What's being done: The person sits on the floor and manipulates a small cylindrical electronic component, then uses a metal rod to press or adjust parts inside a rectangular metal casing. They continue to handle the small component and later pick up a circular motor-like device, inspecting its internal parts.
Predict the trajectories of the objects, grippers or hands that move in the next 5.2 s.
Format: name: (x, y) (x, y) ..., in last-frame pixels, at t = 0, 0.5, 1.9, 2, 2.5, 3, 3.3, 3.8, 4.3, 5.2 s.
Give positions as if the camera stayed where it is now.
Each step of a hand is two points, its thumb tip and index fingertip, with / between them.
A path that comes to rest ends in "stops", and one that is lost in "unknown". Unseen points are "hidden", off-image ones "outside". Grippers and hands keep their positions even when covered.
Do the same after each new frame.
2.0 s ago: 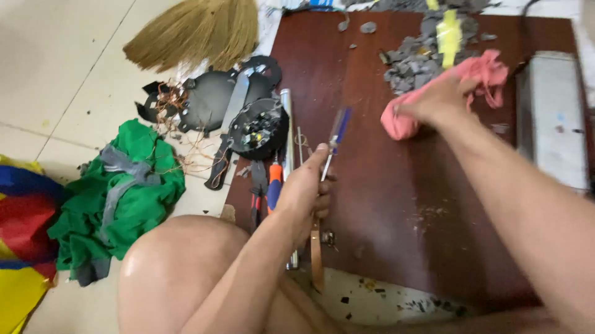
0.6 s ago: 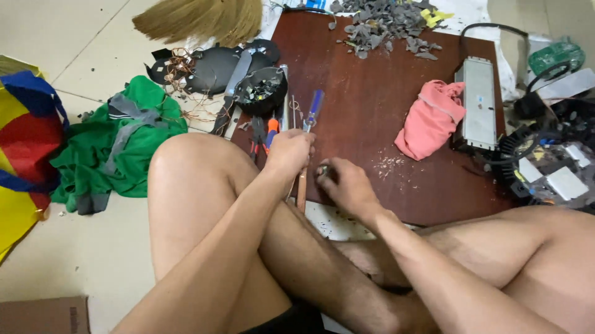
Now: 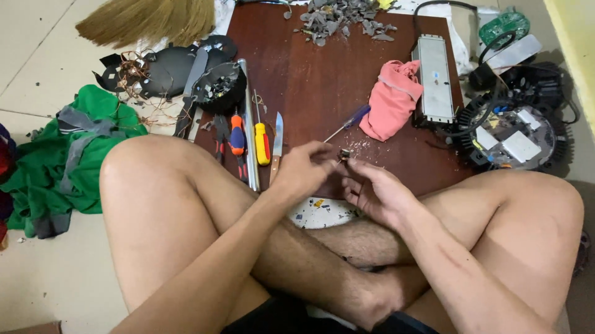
small copper coil component: (343, 155) (340, 158) (340, 162) (340, 160) (341, 160) (339, 165) (337, 166) (331, 163) (333, 166) (335, 168)
left hand: (337, 165)/(335, 149) (334, 162)/(335, 152) (338, 169)/(333, 152) (340, 170)/(337, 153) (337, 163)/(330, 158) (336, 166)/(330, 161) (334, 168)/(330, 161) (327, 168)/(328, 154) (325, 174)/(328, 156) (328, 171)/(330, 160)
right hand: (348, 163)/(346, 162) (347, 161)/(337, 167) (348, 165)/(333, 175) (348, 165)/(333, 175) (354, 153)/(341, 171) (344, 162)/(348, 166) (343, 163)/(345, 167) (338, 171)/(337, 163) (340, 174)/(340, 162) (344, 174)/(342, 162)

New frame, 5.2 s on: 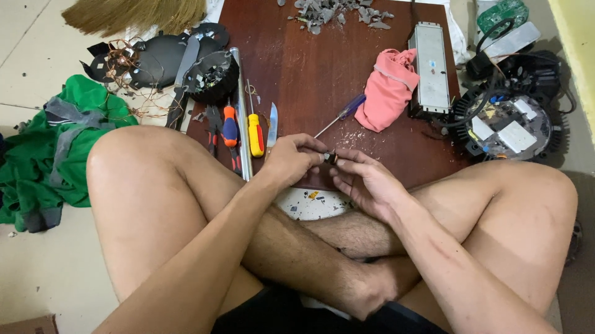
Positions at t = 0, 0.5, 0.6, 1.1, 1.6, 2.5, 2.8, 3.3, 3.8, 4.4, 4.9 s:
small copper coil component: (330, 158) (332, 159) (332, 160) (332, 161) (332, 161) (335, 161) (352, 142) stops
orange and blue screwdriver: (230, 125) (230, 125) (230, 125) (230, 125) (230, 125) (230, 125) (230, 125) (230, 125) (230, 125) (249, 117) (265, 110)
left hand: (323, 162)/(325, 150) (327, 168)/(329, 147) (325, 167)/(329, 147) (330, 172)/(332, 152) (326, 171)/(331, 151) (323, 167)/(330, 154) (311, 170)/(313, 164) (293, 174)/(289, 159) (300, 173)/(302, 168) (262, 105)/(256, 100) (249, 113)/(244, 117)
right hand: (340, 164)/(338, 153) (339, 166)/(340, 151) (339, 167)/(339, 150) (339, 168)/(340, 151) (339, 168)/(340, 151) (341, 167)/(343, 151) (354, 150)/(361, 126) (356, 154)/(356, 140) (345, 156)/(343, 151) (333, 168)/(338, 168) (376, 131)/(384, 124)

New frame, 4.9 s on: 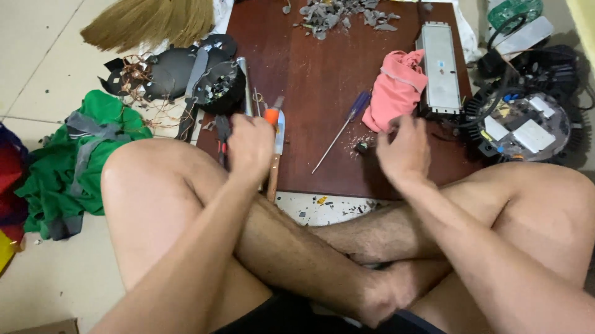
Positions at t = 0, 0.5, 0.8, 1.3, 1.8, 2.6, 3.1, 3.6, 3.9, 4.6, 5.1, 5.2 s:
small copper coil component: (361, 148) (361, 148) (361, 148) (360, 149) (407, 137) (409, 138) (393, 142) (401, 140) (406, 138) (406, 138) hidden hidden
orange and blue screwdriver: (271, 118) (316, 150) (296, 143) (311, 147) (388, 135) (403, 129) (412, 126) (417, 116) (429, 99) (433, 97) (439, 96) (442, 91)
rectangular metal casing: (440, 69) (436, 69) (417, 90) (410, 98) (414, 100) stops
shiny metal rod: (247, 107) (247, 107) (247, 107) (247, 107) (247, 107) (247, 107) (247, 107) (247, 107) (252, 114) (264, 116) (500, 37) (516, 9)
left hand: (255, 121)/(251, 125) (304, 163)/(303, 160) (293, 157)/(288, 155) (315, 156)/(306, 157) (387, 140)/(385, 141) (396, 132)/(386, 132) (423, 128)/(404, 105) (424, 99)/(398, 92) (282, 138)/(261, 126) (277, 145)/(277, 148) (438, 105)/(401, 127) (465, 81)/(410, 101)
right hand: (383, 135)/(391, 128) (403, 133)/(423, 105) (384, 165)/(393, 128) (361, 161)/(368, 146) (404, 146)/(413, 130) (405, 144)/(409, 134) (398, 146)/(411, 134) (402, 122)/(406, 124) (403, 119)/(414, 124) (406, 119)/(418, 129) (414, 112)/(420, 135) (416, 124)/(437, 142)

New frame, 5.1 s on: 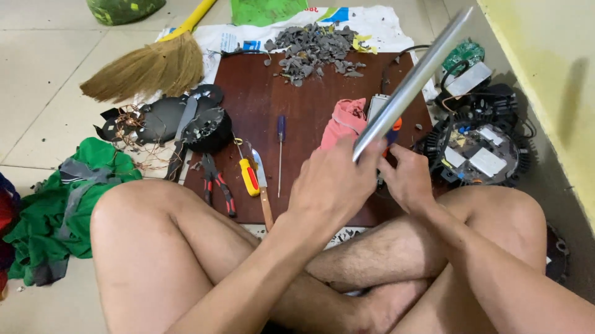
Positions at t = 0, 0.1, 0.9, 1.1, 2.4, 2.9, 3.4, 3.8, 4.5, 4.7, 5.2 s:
orange and blue screwdriver: (393, 133) (395, 129) (392, 138) (391, 139) (395, 140) (394, 141) (394, 142) (394, 142) (372, 143) (367, 144) (410, 133)
shiny metal rod: (406, 93) (411, 75) (397, 109) (404, 105) (381, 131) (390, 109) (418, 73) (415, 75) (419, 81) (388, 152) (305, 155)
left hand: (376, 142)/(356, 161) (391, 124)/(360, 139) (369, 152)/(348, 171) (373, 160)/(351, 173) (358, 168)/(339, 183) (368, 153)/(345, 172) (393, 124)/(361, 128) (388, 127)/(361, 149) (398, 127)/(377, 150) (364, 187)/(340, 205) (305, 172)/(285, 183)
right hand: (376, 147)/(386, 166) (380, 156)/(399, 172) (377, 157)/(385, 168) (377, 156)/(389, 169) (375, 160)/(387, 154) (375, 162)/(385, 153) (374, 162)/(383, 154) (379, 164)/(384, 151) (379, 161)/(382, 149) (379, 170)/(382, 161) (401, 155)/(413, 151)

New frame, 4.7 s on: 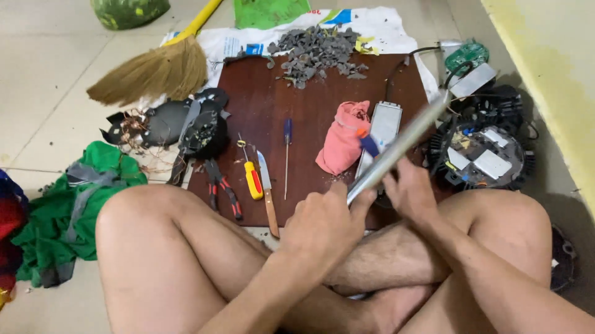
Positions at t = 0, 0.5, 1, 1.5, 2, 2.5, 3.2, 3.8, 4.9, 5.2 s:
small copper coil component: hidden (368, 177) (368, 177) (373, 175) (378, 173) (379, 173) (328, 186) (366, 167) (374, 168) (374, 168)
orange and blue screwdriver: (370, 146) (413, 135) (410, 130) (399, 140) (412, 141) (408, 141) (411, 156) stops
shiny metal rod: (390, 156) (308, 157) (297, 173) (297, 173) (297, 173) (297, 173) (297, 173) (300, 170) (354, 168) (354, 159)
left hand: (366, 192)/(343, 209) (307, 175)/(288, 185) (337, 185)/(334, 169) (368, 185)/(370, 173) (366, 178)/(371, 178) (365, 177)/(369, 177) (337, 190)/(328, 190) (302, 200)/(285, 186) (339, 197)/(321, 210) (337, 187)/(320, 202)
right hand: (382, 172)/(385, 162) (404, 157)/(417, 152) (391, 151)/(394, 147) (379, 156)/(388, 153) (390, 155)/(400, 152) (386, 155)/(397, 153) (400, 164)/(416, 165) (375, 172)/(372, 160) (442, 160)/(448, 153) (433, 164)/(435, 158)

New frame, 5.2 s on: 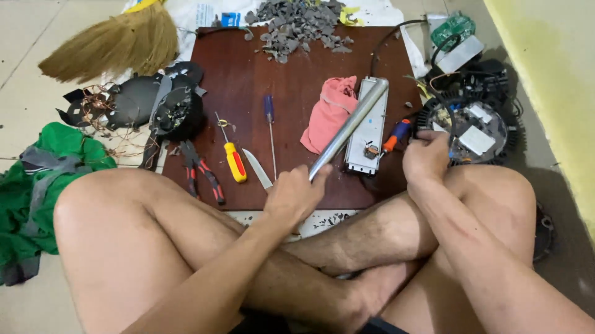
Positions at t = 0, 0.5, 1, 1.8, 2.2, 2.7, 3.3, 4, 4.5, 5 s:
small copper coil component: (371, 151) (361, 149) (321, 168) (306, 182) (302, 185) (302, 191) (303, 191) (311, 187) (310, 189) (304, 194)
shiny metal rod: (342, 137) (296, 148) (280, 153) stops
left hand: (325, 167)/(307, 184) (293, 172)/(273, 181) (319, 166)/(318, 162) (320, 185)/(313, 173) (322, 188)/(311, 174) (316, 197)/(315, 178) (319, 197)/(312, 173) (319, 183)/(316, 176) (321, 190)/(314, 174) (320, 197)/(315, 182)
right hand: (421, 142)/(422, 136) (363, 152)/(364, 138) (330, 169)/(335, 155) (325, 178)/(322, 173) (322, 180)/(320, 174) (322, 187)/(317, 180) (323, 187)/(321, 183) (322, 186)/(315, 173) (323, 185)/(321, 178) (322, 188)/(316, 177)

